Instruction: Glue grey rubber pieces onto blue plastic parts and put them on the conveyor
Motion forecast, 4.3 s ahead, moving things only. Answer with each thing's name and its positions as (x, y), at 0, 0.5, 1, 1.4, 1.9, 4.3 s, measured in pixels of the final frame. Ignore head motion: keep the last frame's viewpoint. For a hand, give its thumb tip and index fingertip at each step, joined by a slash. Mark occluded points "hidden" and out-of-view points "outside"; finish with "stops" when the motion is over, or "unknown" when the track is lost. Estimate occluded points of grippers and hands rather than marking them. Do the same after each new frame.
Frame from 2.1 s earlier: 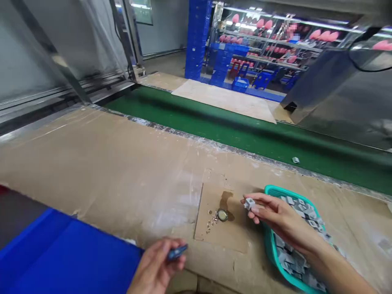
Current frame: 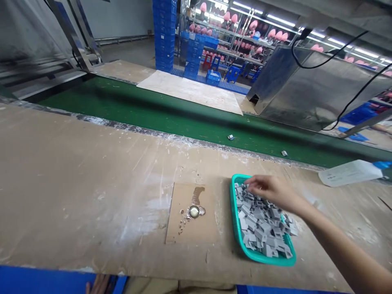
grey rubber piece: hidden hidden (233, 214) (189, 219) (186, 245) (235, 153)
blue plastic part: hidden hidden hidden outside (182, 251) (233, 152)
right hand: (248, 185)/(244, 184) (245, 198)/(239, 197) (239, 214)/(239, 209) (201, 218)/(192, 212) (202, 241)/(206, 226) (220, 209)/(219, 207)

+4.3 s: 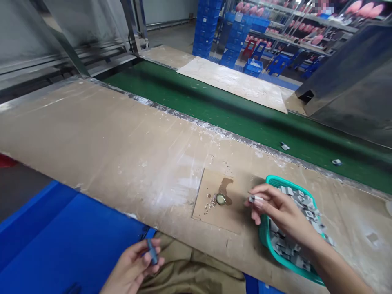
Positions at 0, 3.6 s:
grey rubber piece: (255, 199) (350, 168)
right hand: (254, 199)/(252, 198) (249, 203)/(242, 197)

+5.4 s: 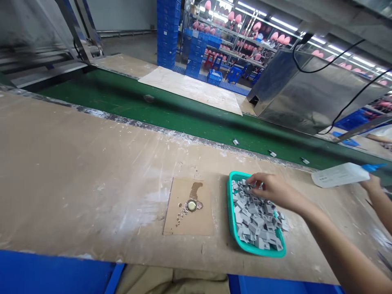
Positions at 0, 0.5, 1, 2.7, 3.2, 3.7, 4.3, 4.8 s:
grey rubber piece: hidden hidden (205, 206) (234, 159) stops
blue plastic part: hidden hidden outside (232, 156) stops
grey rubber piece: hidden hidden hidden hidden (242, 199) (213, 208) (181, 214) (176, 239)
blue plastic part: hidden hidden hidden hidden hidden outside (160, 268) (193, 236)
right hand: (250, 185)/(247, 182) (247, 189)/(247, 187) (213, 205)/(210, 198) (241, 166)/(239, 165) (246, 203)/(243, 198) (223, 203)/(220, 198) (198, 211)/(190, 203) (205, 234)/(203, 226)

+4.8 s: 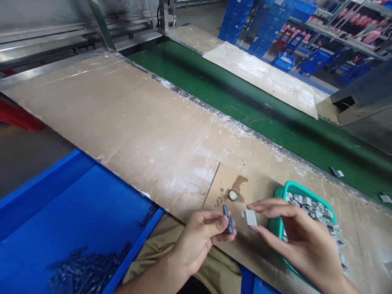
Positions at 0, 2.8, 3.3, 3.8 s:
grey rubber piece: (251, 217) (345, 168) stops
blue plastic part: (228, 219) (340, 166) stops
grey rubber piece: hidden (308, 217) (252, 222) (234, 196)
blue plastic part: hidden (203, 254) (235, 222) (209, 212)
left hand: (230, 219)/(233, 219) (187, 243)/(182, 233) (244, 225)/(239, 217) (213, 214)/(214, 207)
right hand: (257, 226)/(262, 217) (311, 213)/(291, 206) (247, 221)/(239, 208) (238, 198)/(231, 193)

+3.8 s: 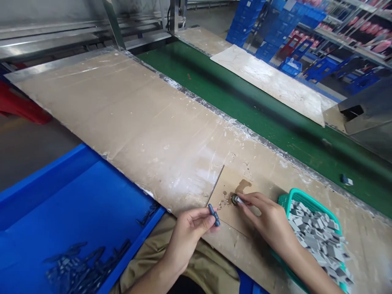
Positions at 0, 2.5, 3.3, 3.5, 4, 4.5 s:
grey rubber piece: (239, 199) outside stops
blue plastic part: (214, 215) outside stops
grey rubber piece: hidden (247, 202) (256, 206) (256, 203) (262, 241) (255, 241)
blue plastic part: hidden hidden (136, 211) (134, 213) (224, 225) (252, 227)
right hand: (241, 202)/(235, 197) (244, 203)/(235, 194) (253, 207)/(245, 198) (250, 205)/(243, 196) (250, 227)/(246, 226) (240, 228)/(240, 231)

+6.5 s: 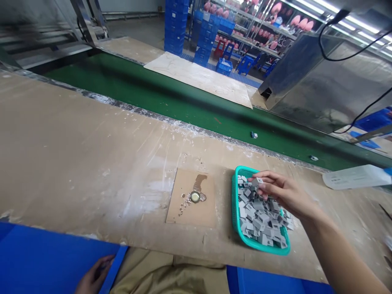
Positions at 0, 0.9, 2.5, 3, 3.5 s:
grey rubber piece: (259, 181) (188, 203) (255, 135) stops
blue plastic part: hidden outside (254, 138) stops
left hand: (111, 264)/(113, 261) outside/(106, 290) unknown
right hand: (257, 184)/(252, 180) (198, 202)/(192, 199) (257, 157)/(256, 158) (246, 184)/(245, 186) (249, 188)/(242, 182)

